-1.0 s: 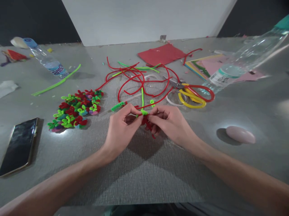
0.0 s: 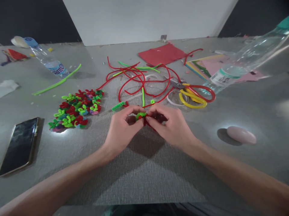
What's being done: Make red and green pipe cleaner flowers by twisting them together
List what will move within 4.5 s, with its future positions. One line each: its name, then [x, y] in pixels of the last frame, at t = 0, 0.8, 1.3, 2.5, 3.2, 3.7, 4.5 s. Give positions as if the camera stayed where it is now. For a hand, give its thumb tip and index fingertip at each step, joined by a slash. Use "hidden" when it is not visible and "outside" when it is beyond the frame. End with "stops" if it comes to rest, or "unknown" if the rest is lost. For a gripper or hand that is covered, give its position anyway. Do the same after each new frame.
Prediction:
red and green pipe cleaner flower: [144, 118] [146, 115] [144, 120] [144, 122] [144, 122] stops
left hand: [143, 119]/[146, 114] [148, 119]/[149, 109] [144, 118]/[145, 115] [145, 118]/[148, 121] [147, 118]/[144, 116] [147, 119]/[145, 120] [144, 120]/[145, 122]
right hand: [148, 119]/[149, 121] [153, 113]/[153, 117] [149, 117]/[148, 120] [153, 110]/[152, 114] [148, 115]/[147, 120] stops

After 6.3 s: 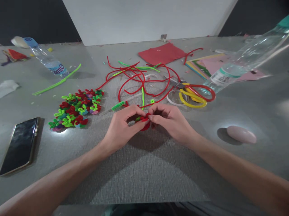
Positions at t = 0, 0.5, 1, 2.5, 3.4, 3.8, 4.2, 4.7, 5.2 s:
red and green pipe cleaner flower: [145, 123] [144, 123] [142, 125] [147, 120] [146, 119] [145, 117] [144, 118] [144, 116] [146, 116]
left hand: [146, 120]/[147, 120] [145, 118]/[147, 122] [146, 118]/[147, 125] [147, 120]/[145, 116] [144, 119]/[143, 118] [143, 118]/[142, 118] [143, 115]/[143, 114] [145, 115]/[143, 111] [145, 118]/[146, 114]

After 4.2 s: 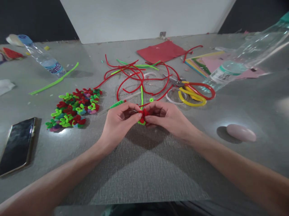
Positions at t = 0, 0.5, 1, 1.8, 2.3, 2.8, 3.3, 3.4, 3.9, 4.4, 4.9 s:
left hand: [142, 114]/[141, 113] [144, 114]/[142, 110] [143, 117]/[144, 113] [142, 115]/[142, 111] [142, 116]/[143, 112] [142, 115]/[143, 112] [144, 120]/[143, 112] [145, 119]/[143, 112] [141, 116]/[139, 110] [141, 117]/[139, 110] [143, 115]/[139, 110]
right hand: [143, 118]/[144, 114] [148, 116]/[145, 116] [152, 115]/[150, 117] [151, 114]/[147, 116] [151, 116]/[148, 119] [150, 117]/[146, 119] [152, 115]/[146, 119] [153, 115]/[147, 120] [154, 111]/[148, 114] [149, 114]/[145, 118] [150, 113]/[146, 116]

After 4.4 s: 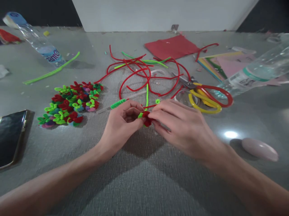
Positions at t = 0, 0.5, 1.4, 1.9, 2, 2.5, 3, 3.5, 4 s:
left hand: [145, 121]/[143, 113] [148, 120]/[144, 113] [144, 124]/[150, 123] [144, 124]/[151, 124] [144, 124]/[151, 125] [148, 122]/[152, 125] [148, 124]/[151, 126] [142, 122]/[145, 127] [141, 121]/[144, 125]
right hand: [156, 119]/[150, 123] [157, 118]/[152, 121] [155, 119]/[155, 118] [154, 121]/[154, 119] [154, 120]/[154, 120] [153, 120]/[154, 119] [153, 120]/[155, 122] [155, 121]/[151, 120] [157, 122]/[151, 123]

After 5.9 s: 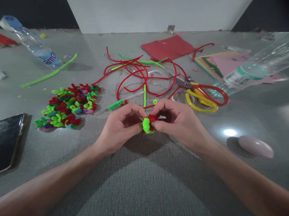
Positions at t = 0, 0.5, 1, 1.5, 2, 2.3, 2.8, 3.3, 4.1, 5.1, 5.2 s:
red and green pipe cleaner flower: [149, 124] [146, 118] [145, 119] [145, 118] [146, 119] [145, 121] [148, 124] [147, 126] [144, 121] stops
left hand: [152, 125]/[145, 119] [143, 119]/[146, 112] [141, 122]/[151, 113] [144, 118]/[149, 110] [146, 118]/[147, 109] [146, 119]/[148, 111] [148, 120]/[150, 114] [146, 123]/[147, 122] [143, 120]/[146, 117] [145, 119]/[146, 113] [146, 120]/[147, 113]
right hand: [151, 124]/[153, 120] [156, 117]/[155, 112] [154, 120]/[148, 127] [155, 118]/[151, 124] [154, 120]/[152, 126] [154, 124]/[151, 130] [156, 119]/[154, 124] [148, 117]/[152, 124] [150, 121]/[158, 130] [153, 120]/[152, 125] [153, 119]/[152, 124]

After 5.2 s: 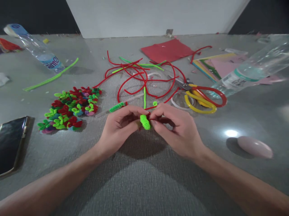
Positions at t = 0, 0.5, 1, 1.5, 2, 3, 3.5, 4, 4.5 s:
red and green pipe cleaner flower: [145, 121] [148, 119] [145, 118] [142, 119] [142, 118] [143, 118] [143, 118] [141, 116] [140, 117]
left hand: [146, 121]/[147, 115] [145, 122]/[149, 113] [144, 120]/[147, 117] [142, 115]/[146, 119] [143, 115]/[145, 121] [144, 118]/[146, 120] [146, 120]/[145, 120] [143, 116]/[143, 116] [143, 118]/[143, 116]
right hand: [153, 121]/[152, 126] [151, 118]/[153, 120] [152, 115]/[152, 115] [152, 120]/[150, 124] [153, 119]/[151, 125] [154, 117]/[151, 124] [155, 118]/[151, 125] [154, 122]/[146, 125] [154, 124]/[144, 127]

